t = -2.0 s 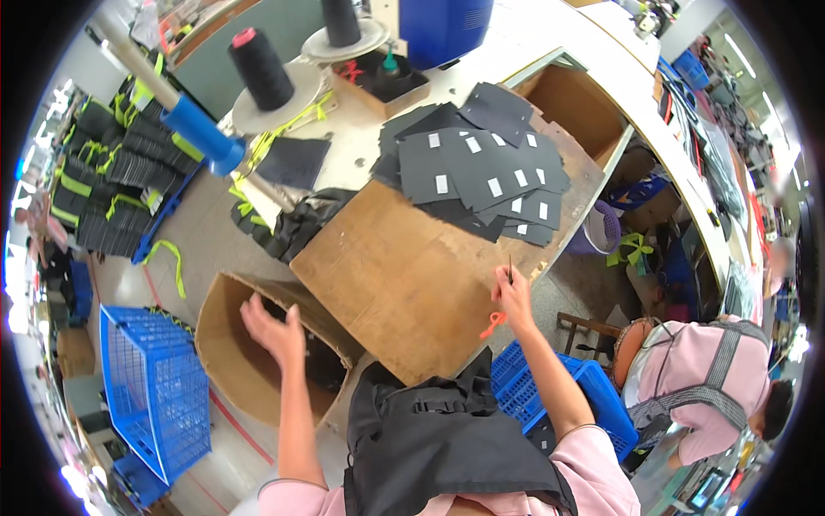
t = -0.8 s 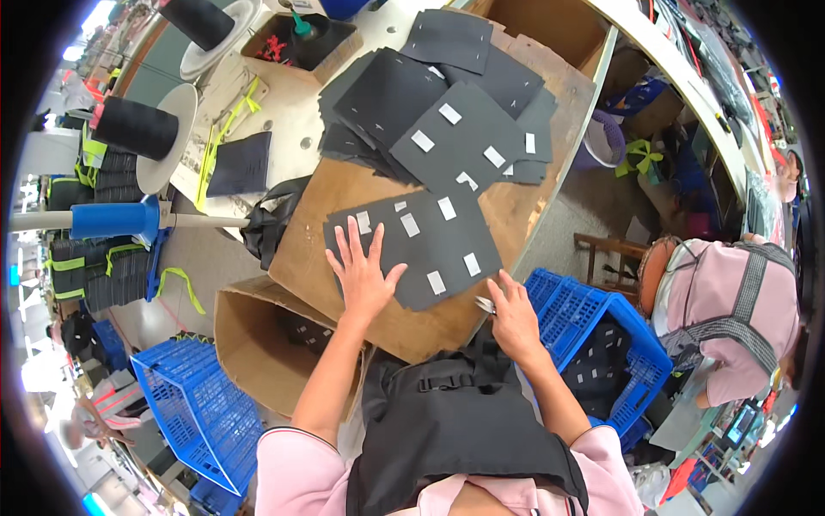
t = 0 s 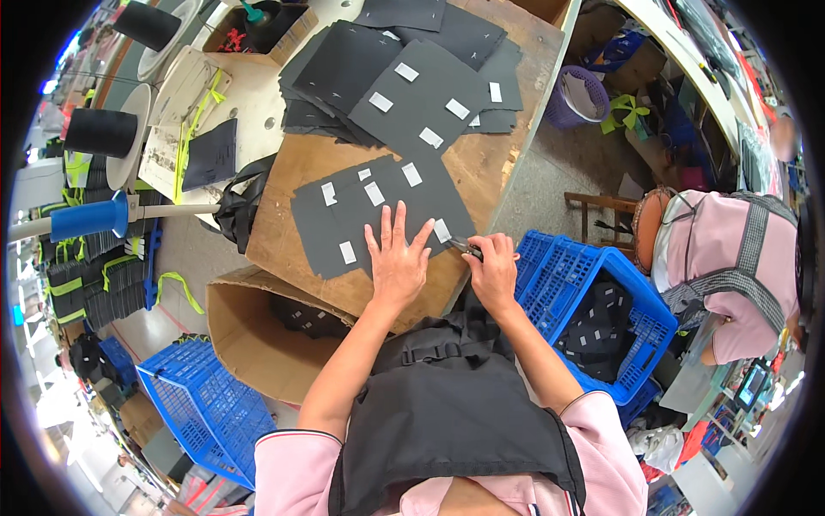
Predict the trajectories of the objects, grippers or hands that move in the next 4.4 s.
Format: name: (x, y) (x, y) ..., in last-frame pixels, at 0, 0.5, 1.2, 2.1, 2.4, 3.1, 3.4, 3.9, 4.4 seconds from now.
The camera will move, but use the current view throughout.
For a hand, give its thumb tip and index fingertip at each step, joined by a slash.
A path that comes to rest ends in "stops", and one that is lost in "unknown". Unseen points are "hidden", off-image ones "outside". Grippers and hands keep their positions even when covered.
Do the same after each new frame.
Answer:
thread snips with orange loop: (467, 248) (464, 249) (470, 248) (475, 219) (440, 243) (456, 290) (460, 297) (485, 283) (503, 307)
black fabric panel with four white patches: (405, 215) (405, 215) (405, 215) (419, 214) (407, 302) (408, 322) (405, 327) (425, 331) (432, 333)
left hand: (426, 253)/(432, 223) (425, 252)/(431, 223) (427, 252)/(433, 222) (389, 208)/(374, 205) (410, 262)/(410, 247) (430, 303)/(428, 291) (432, 305)/(429, 292) (440, 308)/(445, 288) (421, 281)/(426, 271)
right hand: (469, 256)/(475, 242) (467, 255)/(471, 244) (470, 253)/(474, 244) (460, 223)/(470, 201) (421, 253)/(422, 235) (469, 300)/(466, 286) (473, 304)/(470, 289) (483, 294)/(480, 269) (490, 312)/(502, 295)

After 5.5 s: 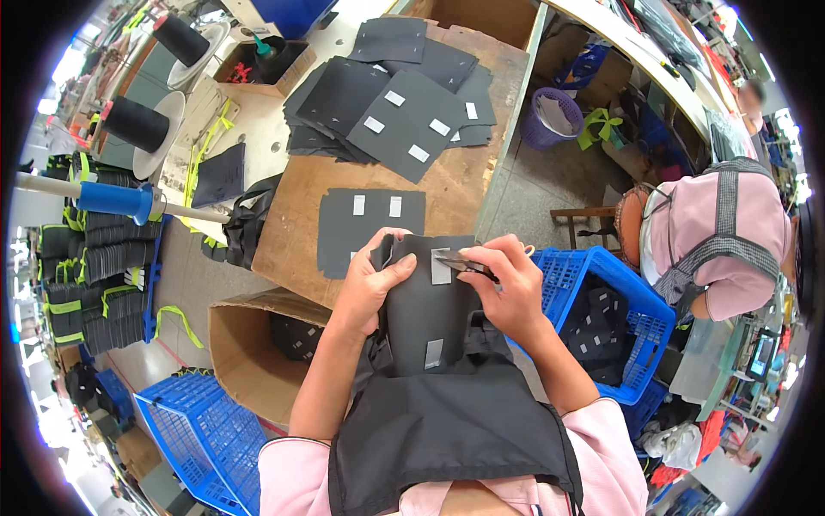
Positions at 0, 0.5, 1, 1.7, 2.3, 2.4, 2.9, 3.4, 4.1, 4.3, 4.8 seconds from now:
thread snips with orange loop: (467, 264) (491, 280) (463, 242) (459, 272) (464, 274) (458, 272) (483, 273) (476, 254) (451, 261) (450, 263) (481, 254)
black fabric panel with four white patches: (429, 304) (417, 250) (433, 303) (425, 301) (422, 303) (418, 302) (430, 298) (428, 297) (427, 307) (428, 306) (445, 300)
left hand: (415, 254)/(411, 241) (375, 232)/(367, 213) (452, 305)/(441, 260) (441, 278)/(432, 262) (440, 280)/(433, 264) (439, 279)/(432, 263) (425, 276)/(423, 265) (426, 266)/(414, 248) (446, 288)/(434, 266) (447, 290)/(439, 268) (429, 266)/(432, 252)
right hand: (467, 272)/(469, 254) (466, 285)/(466, 290) (450, 258)/(453, 245) (458, 280)/(462, 257) (465, 282)/(469, 262) (463, 280)/(464, 261) (468, 291)/(471, 279) (466, 258)/(470, 235) (471, 269)/(460, 252) (472, 271)/(455, 252) (470, 274)/(477, 264)

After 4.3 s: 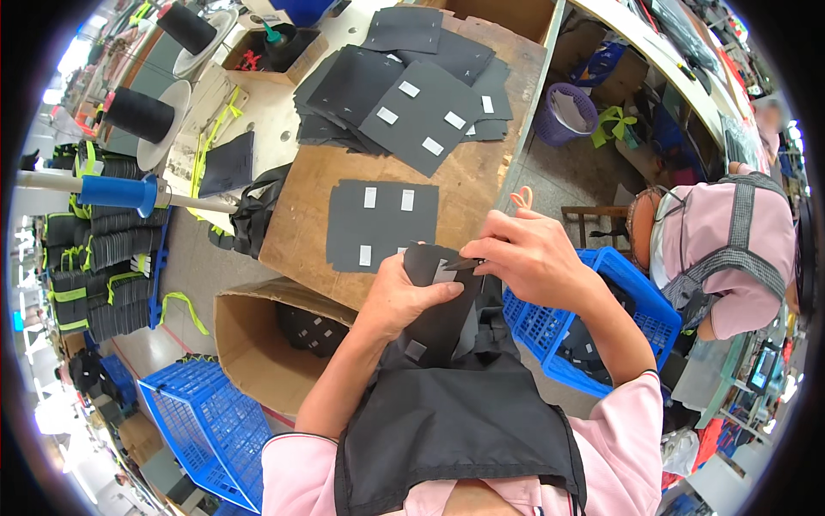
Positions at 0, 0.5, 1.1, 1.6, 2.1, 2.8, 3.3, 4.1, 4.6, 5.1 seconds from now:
thread snips with orange loop: (465, 263) (496, 253) (471, 268) (467, 267) (472, 226) (473, 180) (515, 238) (471, 255) (472, 261) (471, 266)
black fabric panel with four white patches: (441, 306) (456, 300) (449, 302) (451, 301) (435, 299) (357, 250) (378, 221) stops
black fabric panel with four white patches: (382, 224) (382, 224) (382, 224) (382, 224) (382, 224) (428, 192) (474, 276) (429, 294) stops
left hand: (461, 290)/(454, 267) (444, 265)/(447, 250) (436, 255)/(433, 254) (432, 253)/(432, 254) (406, 261)/(404, 252) (307, 242)/(317, 229) (441, 231)/(447, 179) (438, 257)/(434, 244) (444, 265)/(440, 251) (444, 260)/(436, 243)
right hand: (487, 271)/(472, 252) (485, 274)/(492, 264) (471, 275)/(477, 257) (468, 275)/(472, 260) (460, 233)/(465, 215) (468, 194)/(475, 178) (507, 269)/(494, 250) (471, 263)/(475, 245) (469, 269)/(477, 249) (467, 271)/(477, 253)

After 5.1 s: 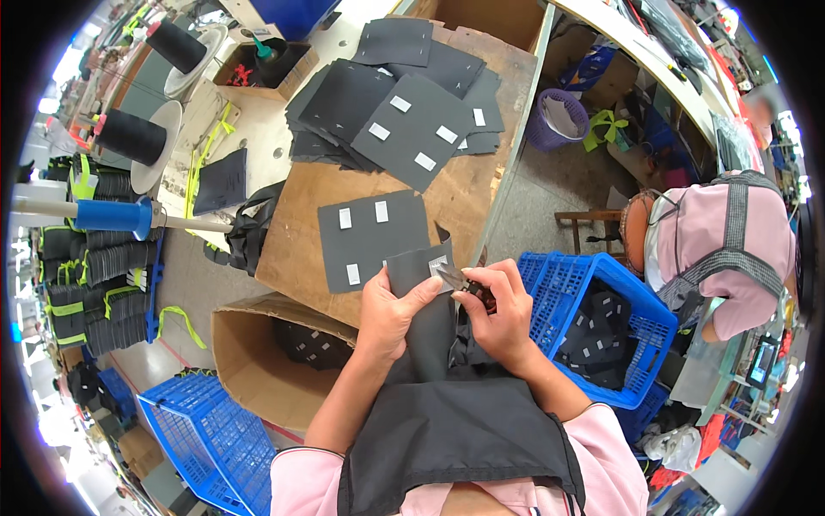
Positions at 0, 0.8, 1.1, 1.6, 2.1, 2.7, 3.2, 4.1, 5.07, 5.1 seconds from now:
thread snips with orange loop: (465, 284) (461, 282) (485, 261) (477, 277) (475, 271) (482, 282) (477, 275) (489, 286) (473, 295) (469, 294)
black fabric panel with four white patches: (427, 311) (433, 304) (428, 297) (436, 288) (443, 298) (444, 322) (444, 327) (441, 280) (431, 316) (432, 316)
left hand: (438, 279)/(429, 262) (437, 278)/(426, 258) (424, 270)/(419, 266) (424, 271)/(424, 258) (440, 283)/(430, 264) (443, 302)/(438, 283) (445, 305)/(442, 285) (432, 275)/(361, 208) (446, 297)/(441, 275) (447, 296)/(441, 274)
right hand: (461, 288)/(470, 271) (458, 288)/(467, 272) (467, 274)/(477, 237) (465, 285)/(476, 257) (469, 283)/(475, 259) (485, 290)/(482, 269) (481, 287)/(480, 268) (471, 296)/(471, 286) (471, 299)/(477, 280) (472, 299)/(478, 281)

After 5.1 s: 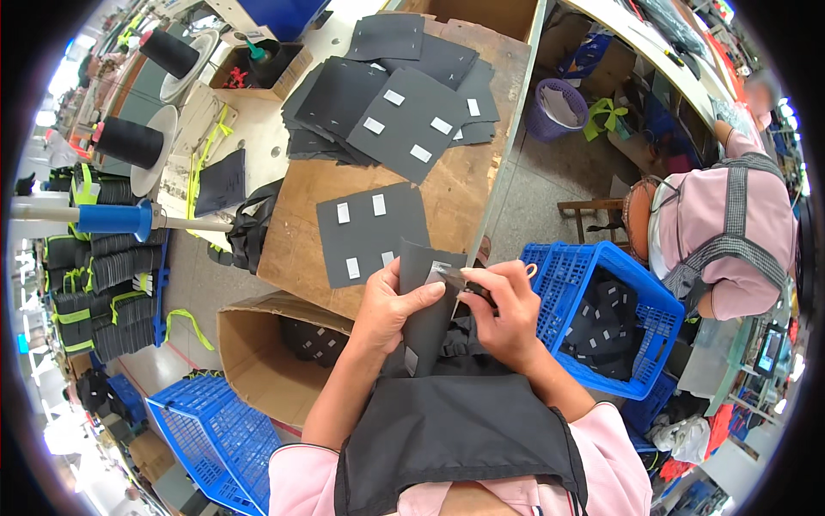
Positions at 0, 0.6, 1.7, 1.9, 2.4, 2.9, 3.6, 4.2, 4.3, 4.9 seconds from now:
thread snips with orange loop: (464, 283) (488, 272) (458, 284) (456, 285) (462, 182) (435, 153) (504, 259) (462, 272) (461, 273) (473, 274)
black fabric panel with four white patches: (429, 307) (429, 308) (437, 310) (437, 307) (366, 258) (361, 243) (356, 248) stops
black fabric panel with four white patches: (407, 125) (407, 125) (407, 125) (407, 125) (407, 125) (406, 125) (459, 305) (429, 305) (428, 305) hidden
left hand: (442, 286)/(436, 264) (434, 286)/(431, 267) (428, 277)/(418, 258) (428, 275)/(418, 255) (342, 250)/(295, 223) (378, 239)/(347, 213) (451, 289)/(474, 245) (443, 277)/(435, 259) (440, 278)/(435, 258) unknown
right hand: (467, 288)/(472, 269) (477, 277)/(487, 249) (467, 297)/(469, 279) (469, 295)/(469, 278) (458, 189)/(461, 167) (433, 160)/(455, 143) (504, 281)/(485, 268) (464, 282)/(467, 258) stops

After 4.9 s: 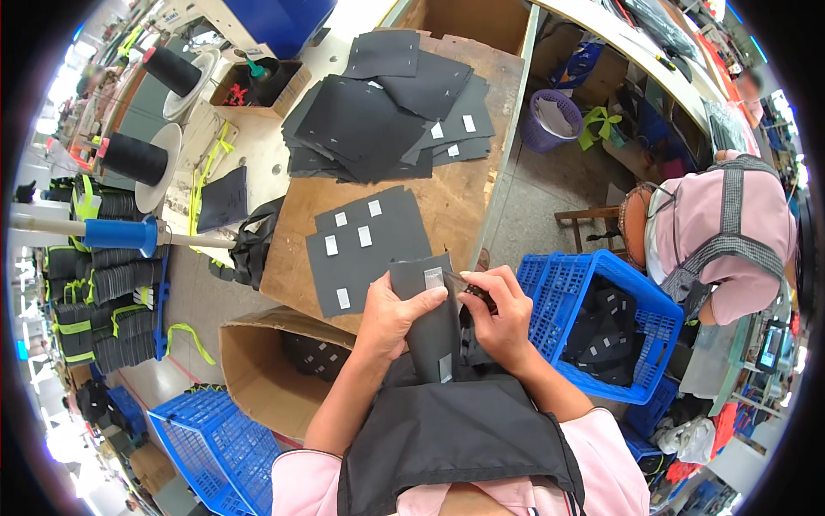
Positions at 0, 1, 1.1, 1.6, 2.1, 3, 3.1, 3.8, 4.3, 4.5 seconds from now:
thread snips with orange loop: (472, 288) (479, 277) (481, 271) (467, 292) (471, 291) (487, 261) (478, 263) (460, 291) (489, 272) (483, 277)
black fabric panel with four white patches: hidden (455, 324) (449, 324) (447, 322) (446, 322) (448, 273) (447, 283) (431, 319) (452, 311) (444, 323)
right hand: (460, 296)/(466, 276) (459, 295)/(467, 290) (454, 294)/(459, 286) (474, 303)/(477, 283) (478, 295)/(482, 280) (471, 274)/(478, 271) (465, 282)/(471, 274) (467, 300)/(469, 279) (468, 285)/(461, 261) (457, 296)/(455, 275)

